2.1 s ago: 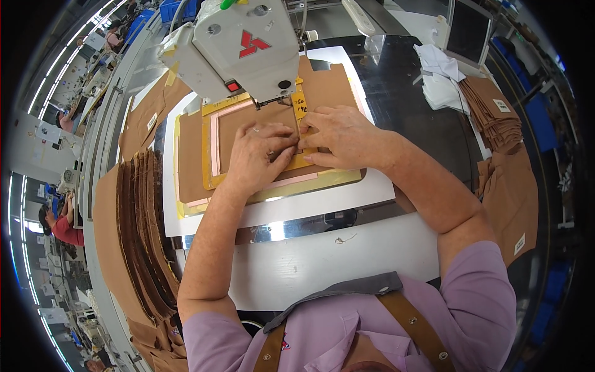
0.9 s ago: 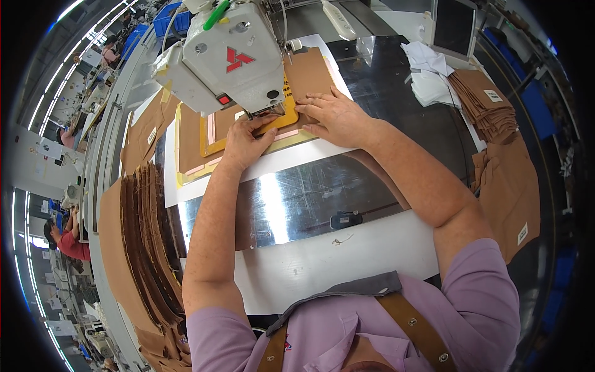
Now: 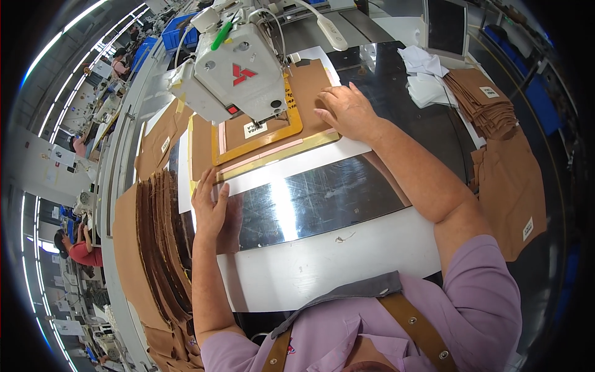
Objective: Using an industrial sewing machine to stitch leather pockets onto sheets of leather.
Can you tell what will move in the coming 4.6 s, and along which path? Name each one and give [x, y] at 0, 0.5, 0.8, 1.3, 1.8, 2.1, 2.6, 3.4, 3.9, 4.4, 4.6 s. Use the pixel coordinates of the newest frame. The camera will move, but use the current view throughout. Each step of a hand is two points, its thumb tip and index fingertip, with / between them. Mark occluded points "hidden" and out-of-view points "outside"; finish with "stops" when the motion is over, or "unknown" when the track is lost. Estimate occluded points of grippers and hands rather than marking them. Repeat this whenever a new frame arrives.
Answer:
brown leather panel with sewn pocket: [267, 124] [304, 96] [315, 93] [325, 117] [343, 175] [345, 173] [382, 170] [507, 189] stops
thin white backing sheet: [430, 91] [430, 91] [430, 91] [430, 91] [430, 91] [430, 91] [430, 91] [430, 91] [417, 90] [415, 89] [417, 92]
left hand: [226, 185]/[215, 170] [229, 172]/[215, 158] [247, 145]/[228, 133] [243, 165]/[246, 177] [270, 235]/[238, 210] [293, 240]/[256, 211] [296, 229]/[295, 224] [381, 254]/[385, 243] [299, 217]/[299, 215] [306, 219]/[307, 216] [307, 220]/[306, 218]
right hand: [317, 113]/[321, 100] [358, 104]/[371, 88] [367, 97]/[385, 79] [386, 97]/[390, 92] [415, 146]/[429, 134] [413, 147]/[426, 133] [446, 117]/[448, 114] [534, 151]/[537, 141] [413, 87]/[419, 80] [420, 85]/[422, 74] [421, 89]/[421, 79]

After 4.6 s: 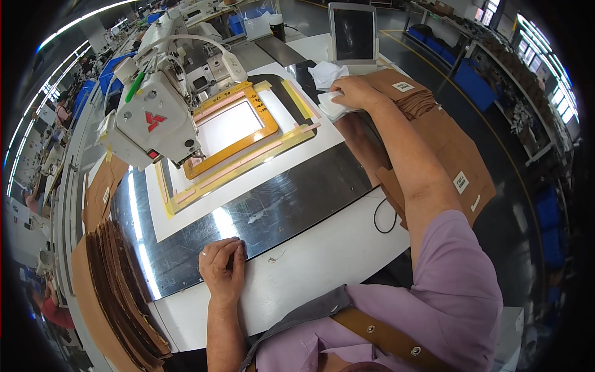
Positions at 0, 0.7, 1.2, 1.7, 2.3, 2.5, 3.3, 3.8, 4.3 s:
thin white backing sheet: [332, 105] [335, 104] [334, 100] [237, 182] [251, 175] [236, 168] [231, 137] [229, 131] [232, 132]
left hand: [240, 248]/[238, 245] [241, 247]/[239, 244] [240, 247]/[239, 245] [229, 181]/[223, 177] [272, 208]/[243, 177] [253, 196]/[219, 171] [247, 189]/[214, 164] [240, 183]/[212, 166] [238, 182]/[213, 164]
right hand: [335, 101]/[334, 91] [337, 96]/[343, 89] [340, 88]/[342, 86] [243, 172]/[244, 170] [270, 190]/[265, 157] [252, 192]/[251, 155] [250, 172]/[258, 145] [251, 165]/[262, 142] [252, 166]/[263, 137]

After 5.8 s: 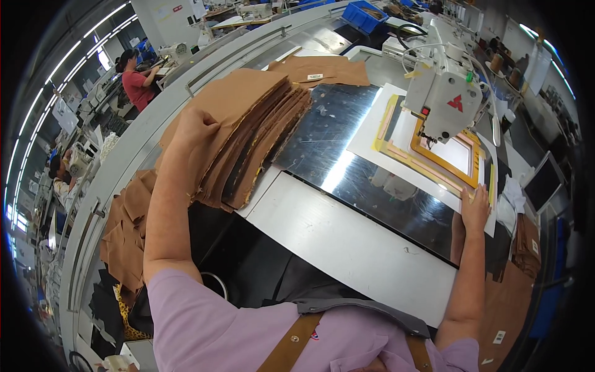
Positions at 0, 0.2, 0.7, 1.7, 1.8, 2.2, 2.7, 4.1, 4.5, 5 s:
plain brown leather panel: [223, 107] [230, 103] [415, 171] [453, 232] [465, 226] [439, 234] [440, 224] [463, 143] stops
left hand: [220, 126]/[215, 123] [219, 112]/[213, 113] [384, 206]/[383, 204] [387, 178]/[384, 173] [390, 168]/[388, 159] [387, 166]/[385, 163] [386, 150]/[383, 147] [399, 147]/[397, 129] [399, 156]/[398, 137] [389, 136]/[394, 135]
right hand: [465, 190]/[481, 186] [472, 193]/[486, 187] [453, 183]/[438, 183] [461, 215]/[462, 216] [479, 214]/[478, 218] [454, 216]/[461, 204] [465, 208]/[468, 213] [475, 199]/[483, 187] stops

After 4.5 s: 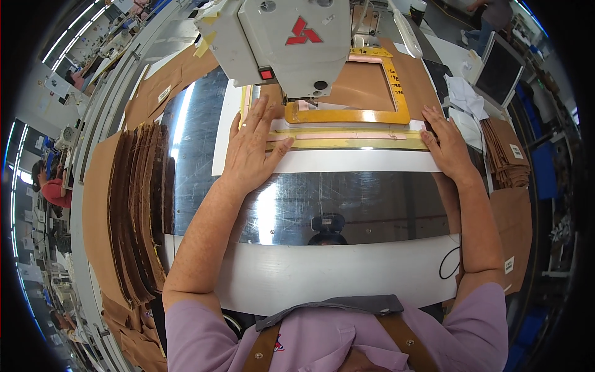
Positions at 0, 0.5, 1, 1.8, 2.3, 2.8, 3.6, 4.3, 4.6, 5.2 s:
plain brown leather panel: [353, 88] [354, 88] [350, 86] [344, 90] [349, 91] [346, 91] [354, 93] [353, 93] [336, 98] [338, 80]
left hand: [284, 137]/[272, 114] [264, 116]/[270, 111] [257, 110]/[264, 104] [247, 108]/[253, 103] [263, 140]/[265, 120] [284, 160]/[259, 124] [280, 160]/[271, 123] [292, 157]/[277, 125] [275, 159]/[267, 129] [262, 149]/[251, 120]
right hand: [422, 133]/[425, 112] [420, 131]/[424, 109] [417, 131]/[422, 108] [416, 132]/[422, 109] [424, 136]/[427, 118] [420, 141]/[420, 121] [425, 149]/[427, 130] [436, 144]/[434, 122] [426, 154]/[422, 131] [397, 141]/[400, 117]

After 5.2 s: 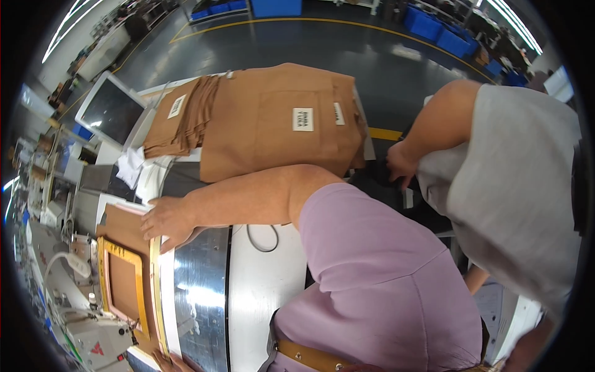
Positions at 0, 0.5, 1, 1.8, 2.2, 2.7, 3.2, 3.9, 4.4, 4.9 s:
brown leather pocket with white label: [170, 116] [170, 116] [170, 116] [170, 116] [170, 116] [170, 116] [170, 116] [175, 112] [155, 263] [182, 304]
left hand: [174, 352]/[156, 350] [179, 357]/[161, 352] [178, 356]/[162, 351] [175, 357]/[164, 352] [173, 356]/[163, 352] [175, 356]/[166, 352] [177, 356]/[163, 349] [187, 360]/[176, 358] [176, 312]/[160, 303] [164, 323]/[156, 320]
right hand: [165, 253]/[148, 239] [171, 236]/[155, 220] [171, 234]/[153, 217] [174, 234]/[160, 219] [173, 232]/[160, 218] [174, 228]/[160, 217] [170, 227]/[159, 218] [190, 123]/[193, 117] [188, 292]/[177, 282] [161, 282]/[163, 275]

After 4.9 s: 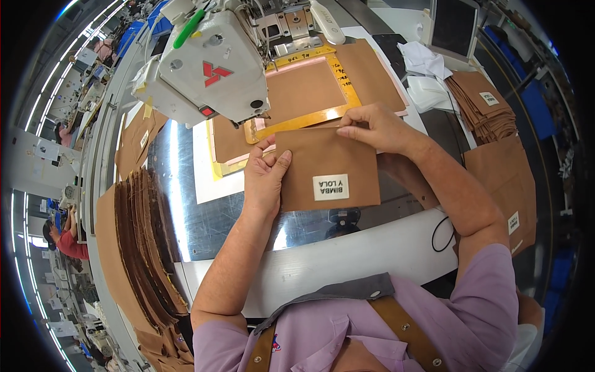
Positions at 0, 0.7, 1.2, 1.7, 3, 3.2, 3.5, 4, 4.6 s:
brown leather pocket with white label: [327, 167] [306, 95] [301, 95] [304, 93] [298, 93] [297, 94] [291, 95] [289, 96] [289, 103]
left hand: [285, 150]/[274, 137] [247, 81]/[255, 81] [255, 77]/[254, 75] [256, 74]/[251, 78] [252, 81]/[249, 84] [255, 86]/[253, 84] [260, 102]/[259, 85] [260, 113]/[259, 94] [267, 130]/[260, 120]
right hand: [340, 135]/[344, 132] [302, 69]/[304, 65] [307, 64]/[308, 61] [325, 61]/[324, 54] [323, 61]/[323, 58] [315, 62]/[321, 61] [288, 89]/[301, 73] [273, 98]/[278, 79] [281, 120]/[282, 81]

